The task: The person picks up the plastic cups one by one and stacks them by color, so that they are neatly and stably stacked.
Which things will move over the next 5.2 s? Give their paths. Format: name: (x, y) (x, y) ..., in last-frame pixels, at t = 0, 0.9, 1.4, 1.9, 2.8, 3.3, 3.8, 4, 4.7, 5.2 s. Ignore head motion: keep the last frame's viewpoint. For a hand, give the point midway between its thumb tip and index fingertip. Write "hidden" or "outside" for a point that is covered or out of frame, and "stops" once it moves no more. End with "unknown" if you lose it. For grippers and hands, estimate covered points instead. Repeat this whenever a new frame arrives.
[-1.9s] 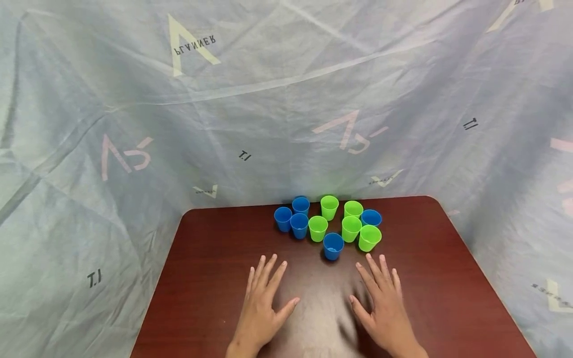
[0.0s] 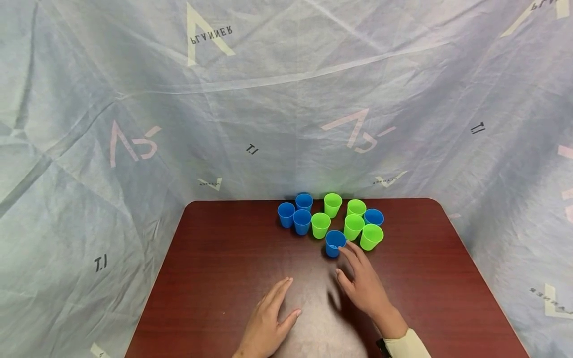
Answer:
blue plastic cup: (335, 244) (335, 244) (333, 243) (333, 243) (326, 252) (319, 263) (313, 270) (309, 276) (303, 290) (296, 301)
left hand: (297, 296) (289, 301) stops
right hand: (339, 260) (335, 245) (332, 242) (332, 238) (325, 251) (318, 261) (312, 270) (307, 277) (298, 292) (290, 305)

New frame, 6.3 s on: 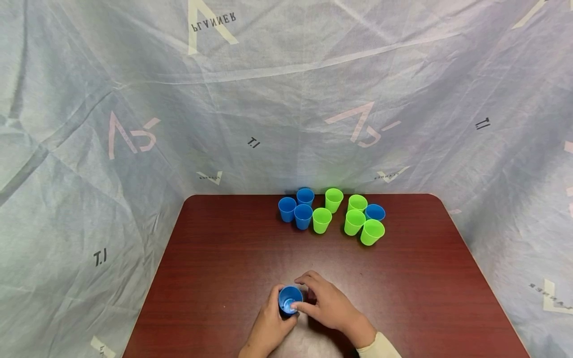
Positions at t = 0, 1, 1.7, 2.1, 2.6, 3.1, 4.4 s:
right hand: (293, 296) (323, 266) (344, 247) (352, 238) (360, 230) (368, 222) (373, 210)

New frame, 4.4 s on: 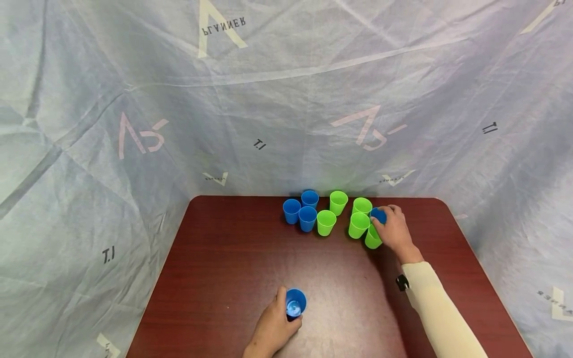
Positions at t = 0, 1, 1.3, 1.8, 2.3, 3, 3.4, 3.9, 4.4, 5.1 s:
blue plastic cup: (378, 217) (379, 215) (382, 213) (387, 208) (387, 205) (377, 212) (371, 217) (363, 225) (356, 237) (350, 250)
right hand: (378, 214) (381, 212) (386, 207) (394, 203) (397, 201) (392, 207) (387, 211) (379, 217) (369, 225) (361, 234)

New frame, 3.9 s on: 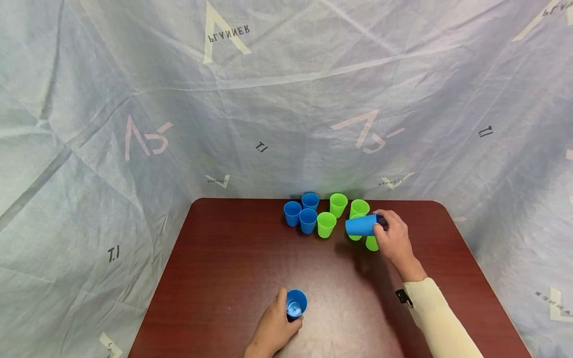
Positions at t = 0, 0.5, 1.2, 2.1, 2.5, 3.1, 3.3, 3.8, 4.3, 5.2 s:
blue plastic cup: (363, 226) (356, 238) (350, 250) (335, 264) (327, 268) (314, 278) (311, 285) (307, 292) (303, 299) (295, 303)
right hand: (378, 218) (369, 227) (361, 235) (344, 247) (335, 250) (322, 262) (316, 269) (305, 280) (292, 301) (282, 308)

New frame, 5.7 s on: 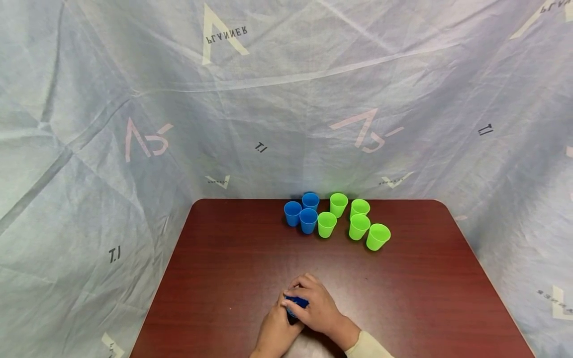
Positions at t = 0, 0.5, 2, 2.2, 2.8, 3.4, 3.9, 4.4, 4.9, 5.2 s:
right hand: (284, 300) (286, 290) (305, 254) (307, 246) (307, 234) (304, 224) stops

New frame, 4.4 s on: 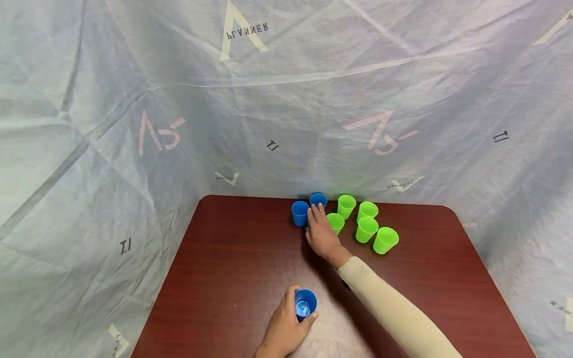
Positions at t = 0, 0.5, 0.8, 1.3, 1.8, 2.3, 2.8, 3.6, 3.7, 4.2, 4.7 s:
blue plastic cup: (313, 220) (313, 219) (313, 218) (312, 222) (311, 224) (307, 229) (308, 233) (306, 240) (306, 242) (306, 253) (307, 266)
right hand: (309, 219) (309, 223) (311, 222) (311, 223) (310, 228) (307, 230) (309, 232) (310, 245) (310, 248) (312, 260) (314, 277)

